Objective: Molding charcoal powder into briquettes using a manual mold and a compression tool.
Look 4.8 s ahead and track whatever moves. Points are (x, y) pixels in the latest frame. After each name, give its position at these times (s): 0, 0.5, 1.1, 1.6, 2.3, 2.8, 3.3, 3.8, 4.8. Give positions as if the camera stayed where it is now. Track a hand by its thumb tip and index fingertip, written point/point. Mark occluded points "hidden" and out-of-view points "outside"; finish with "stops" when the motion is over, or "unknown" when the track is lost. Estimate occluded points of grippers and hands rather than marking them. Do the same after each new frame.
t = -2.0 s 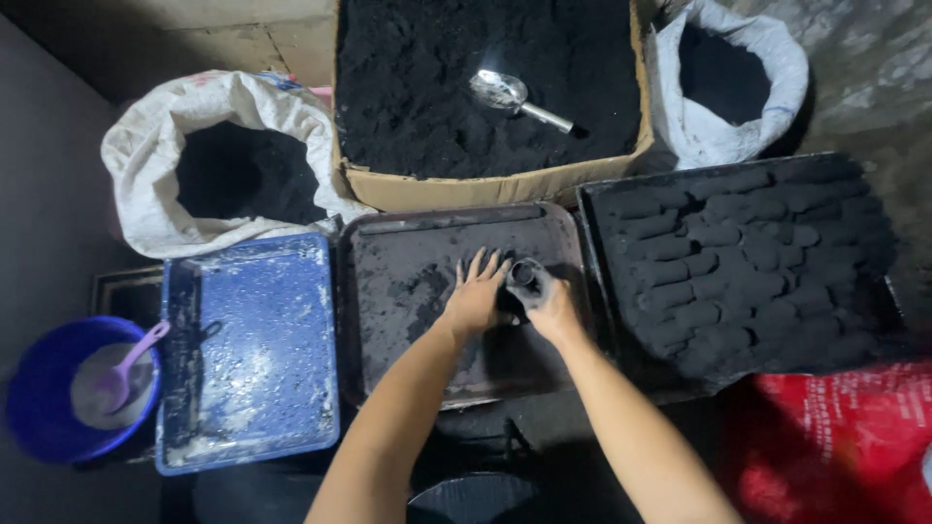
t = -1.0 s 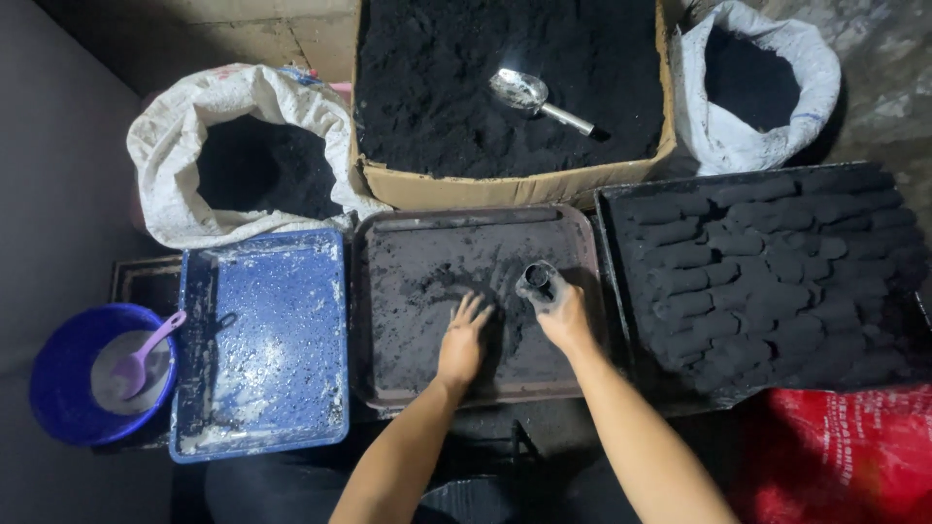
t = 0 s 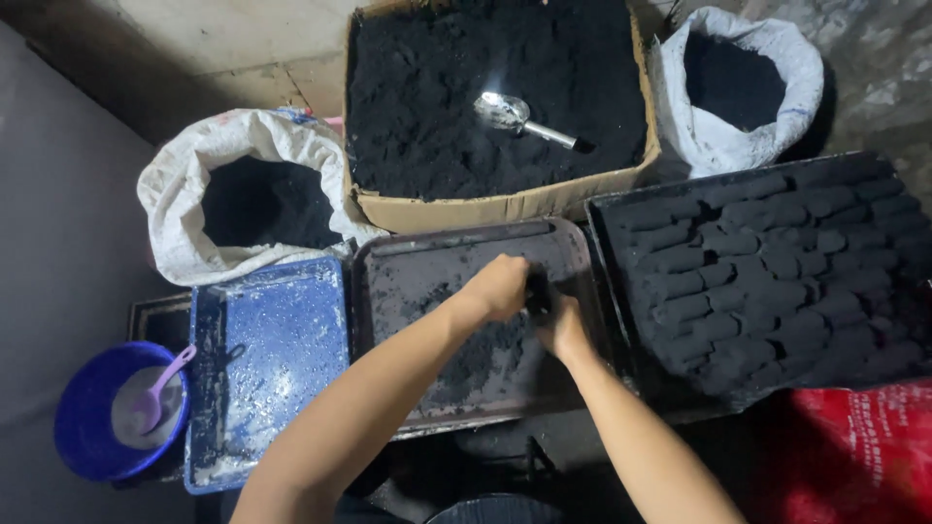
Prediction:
left hand: (520, 290)/(522, 288) (519, 291)/(517, 282) (527, 309)/(525, 284) (528, 312)/(522, 293) (524, 313)/(521, 300) (521, 307)/(523, 291) (520, 311)/(524, 296) (517, 311)/(522, 298) (520, 304)/(523, 299)
right hand: (539, 321)/(538, 300) (543, 325)/(541, 304) (533, 313)/(538, 293) (551, 264)/(552, 266) (441, 261)/(451, 250) (524, 285)/(528, 278) (540, 271)/(536, 274) stops

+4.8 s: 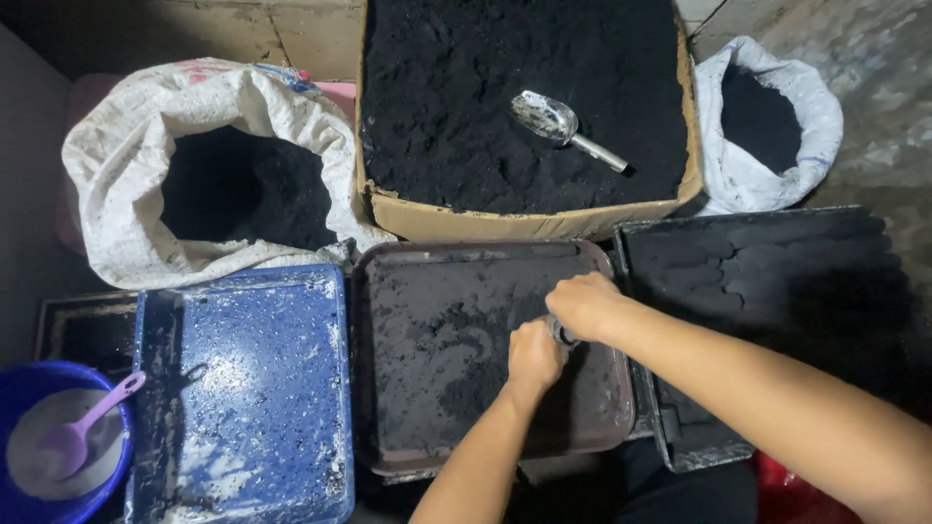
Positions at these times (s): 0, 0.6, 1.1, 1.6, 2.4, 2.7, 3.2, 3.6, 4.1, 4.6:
dark compression rod: (475, 253) (475, 253) (475, 253) (475, 253) (475, 253) (475, 253) (489, 255) (525, 239) (783, 330) (726, 345)
left hand: (554, 344)/(554, 338) (557, 337)/(555, 330) (565, 344)/(567, 330) (572, 358)/(575, 330) (564, 362)/(555, 326) (536, 351)/(534, 327) (498, 334)/(494, 309) (557, 352)/(555, 321) (561, 353)/(559, 332) (565, 353)/(558, 344)
right hand: (577, 318)/(570, 319) (563, 316)/(564, 325) (560, 325)/(563, 334) (553, 314)/(554, 328) (580, 327)/(577, 315) (482, 311)/(465, 282) (408, 265)/(401, 251) (523, 228)/(524, 214) outside outside/(870, 376)

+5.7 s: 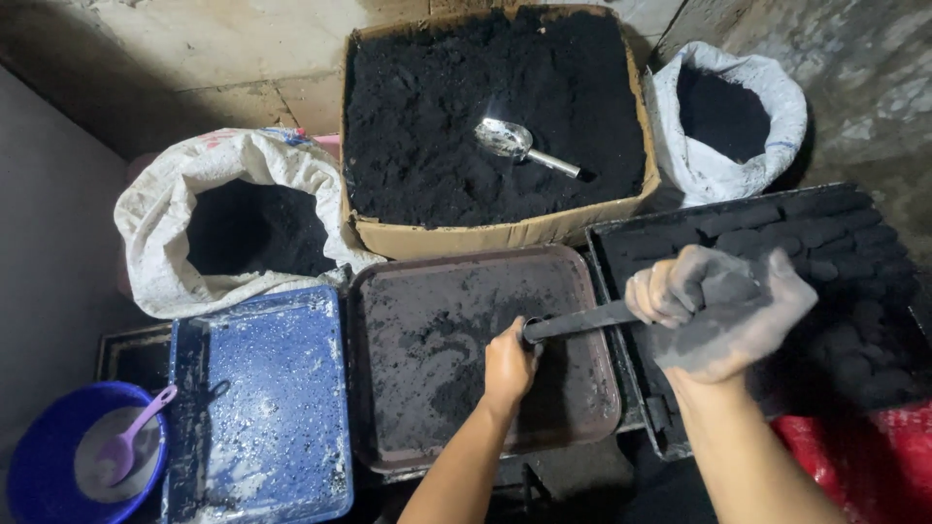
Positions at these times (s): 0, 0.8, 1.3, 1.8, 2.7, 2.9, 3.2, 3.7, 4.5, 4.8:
short cylindrical mold tube: (532, 335) (533, 335) (532, 317) (540, 316) (532, 312) (529, 325) (537, 332) (537, 331) (557, 319) (558, 306)
dark compression rod: (631, 310) (596, 296) (567, 283) (545, 257) (548, 265) (558, 284) (595, 300) (593, 308) (592, 270) (585, 248)
left hand: (534, 346)/(534, 331) (540, 347)/(526, 321) (565, 330)/(551, 310) (554, 318)/(542, 329) (554, 324)/(551, 295) (558, 331)/(549, 322) (555, 342)/(550, 320) (557, 339)/(549, 321) (582, 316)/(577, 320) (566, 312)/(564, 314)
right hand: (782, 254)/(699, 310) (691, 223)/(631, 285) (630, 214)/(596, 277) (602, 209)/(577, 273) (587, 230)/(571, 276) (539, 262)/(560, 300) (581, 261)/(584, 304) (607, 272)/(610, 317) (589, 230)/(601, 275) (586, 224)/(612, 259)

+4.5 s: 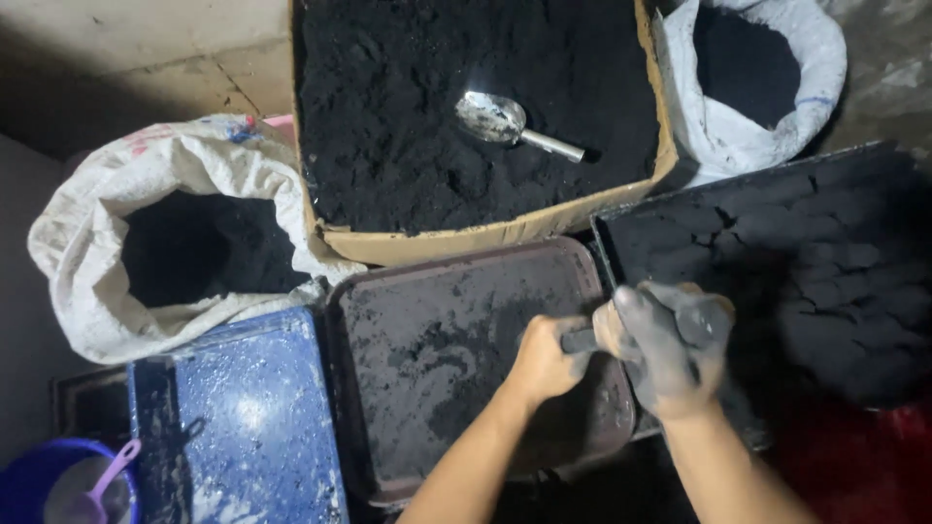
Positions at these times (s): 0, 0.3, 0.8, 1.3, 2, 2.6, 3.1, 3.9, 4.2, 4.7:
short cylindrical mold tube: (564, 342) (564, 330) (561, 323) (532, 338) (538, 345) (534, 340) (533, 337) (533, 340) stops
dark compression rod: (615, 335) (604, 302) (604, 295) (616, 361) (620, 332) (568, 307) (589, 330) (599, 336) (597, 324) (623, 344)
left hand: (592, 338)/(587, 344) (574, 338)/(572, 340) (577, 331)/(573, 317) (554, 356)/(538, 326) (552, 361)/(554, 348) (541, 348)/(544, 344) (541, 345)/(540, 345) (545, 354)/(541, 354) stops
right hand: (610, 282)/(627, 341) (605, 269)/(641, 317) (609, 260)/(638, 303) (625, 289)/(633, 350) (624, 267)/(670, 335) (569, 322)/(619, 328) (620, 296)/(610, 333) (636, 300)/(642, 351) (642, 287)/(650, 330) (688, 274)/(659, 347)

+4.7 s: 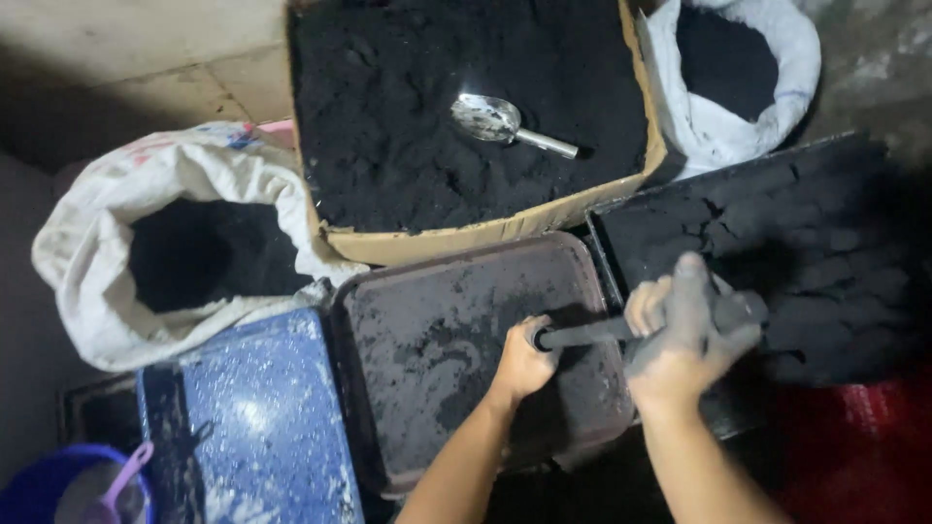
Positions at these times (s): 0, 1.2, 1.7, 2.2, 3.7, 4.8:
dark compression rod: (633, 326) (601, 317) (590, 341) (566, 365) (611, 342) (586, 377)
right hand: (691, 258)/(667, 326) (612, 315)/(647, 343) (629, 318)/(616, 360) (506, 368)/(538, 356) (634, 295)/(642, 333) (560, 384)/(590, 389)

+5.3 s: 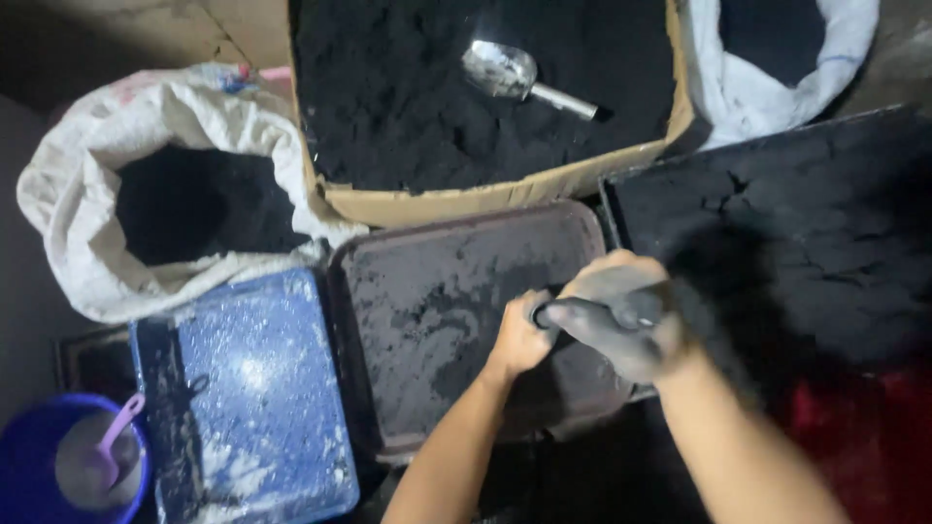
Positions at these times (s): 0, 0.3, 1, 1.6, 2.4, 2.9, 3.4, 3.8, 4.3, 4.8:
dark compression rod: (590, 313) (643, 332) (616, 344) (584, 337) (617, 320) (590, 354) (581, 323) (597, 327) (598, 352) (580, 352)
right hand: (586, 324)/(612, 314) (663, 307)/(693, 335) (619, 329)/(654, 369) (574, 320)/(588, 341) (674, 288)/(693, 346) (608, 344)/(622, 354) (597, 284)/(630, 348) (626, 297)/(648, 357) (627, 342)/(630, 343) (590, 336)/(602, 372)

